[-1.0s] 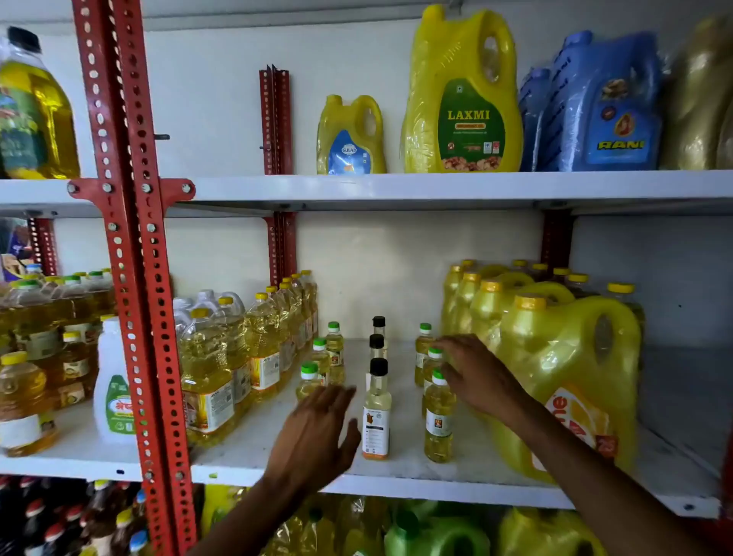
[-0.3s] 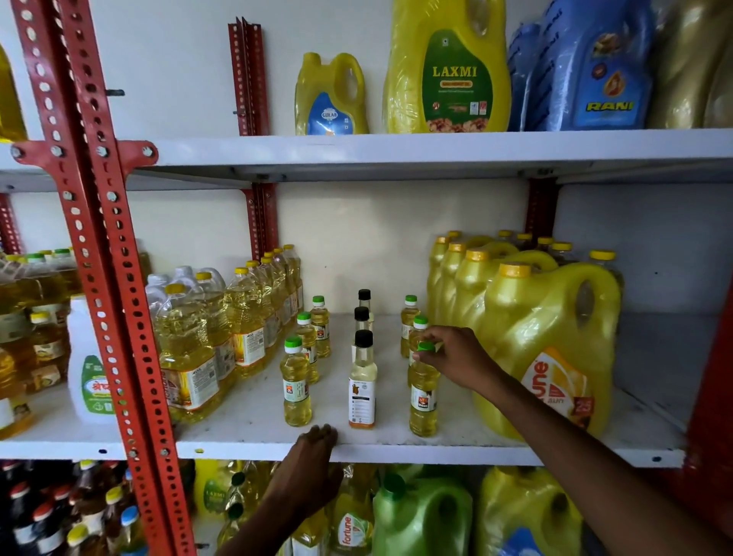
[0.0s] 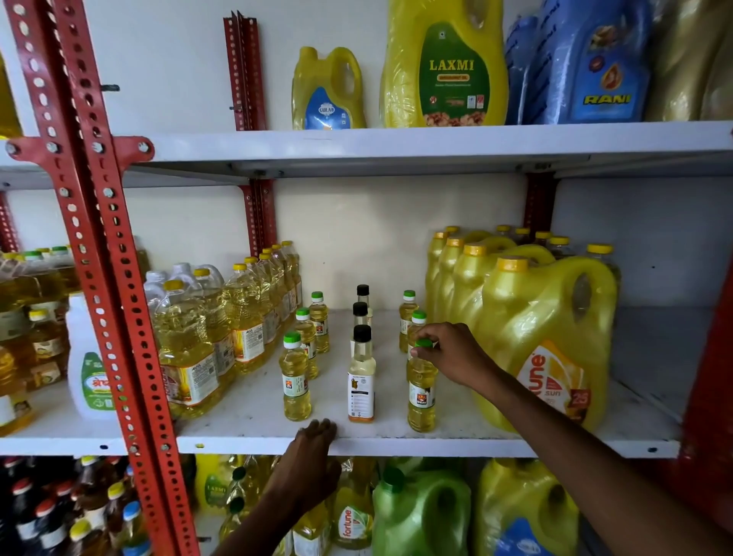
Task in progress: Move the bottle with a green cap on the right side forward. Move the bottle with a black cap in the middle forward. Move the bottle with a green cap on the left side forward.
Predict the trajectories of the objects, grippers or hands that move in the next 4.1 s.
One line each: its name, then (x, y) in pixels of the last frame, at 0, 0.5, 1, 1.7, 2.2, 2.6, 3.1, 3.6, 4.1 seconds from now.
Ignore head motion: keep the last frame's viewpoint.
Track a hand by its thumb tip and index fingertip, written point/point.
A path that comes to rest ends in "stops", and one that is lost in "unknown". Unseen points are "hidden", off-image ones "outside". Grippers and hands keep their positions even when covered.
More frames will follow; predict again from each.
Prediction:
black-capped bottle with white label: (361, 376) (361, 376) (361, 376) (355, 379) (354, 385) (352, 388) stops
left hand: (340, 460)/(334, 414) (339, 458)/(334, 413) (335, 464)/(333, 413) (329, 472)/(331, 415) (329, 474)/(331, 416) (328, 474)/(331, 416) (307, 454)/(308, 410) (248, 456)/(254, 422) (250, 459)/(256, 418)
right hand: (412, 352)/(414, 339) (416, 352)/(416, 342) (375, 343)/(359, 314) (345, 345)/(347, 328) (345, 350)/(347, 336) (344, 351)/(346, 339) (333, 350)/(342, 329) (292, 343)/(284, 336) (274, 354)/(280, 337)

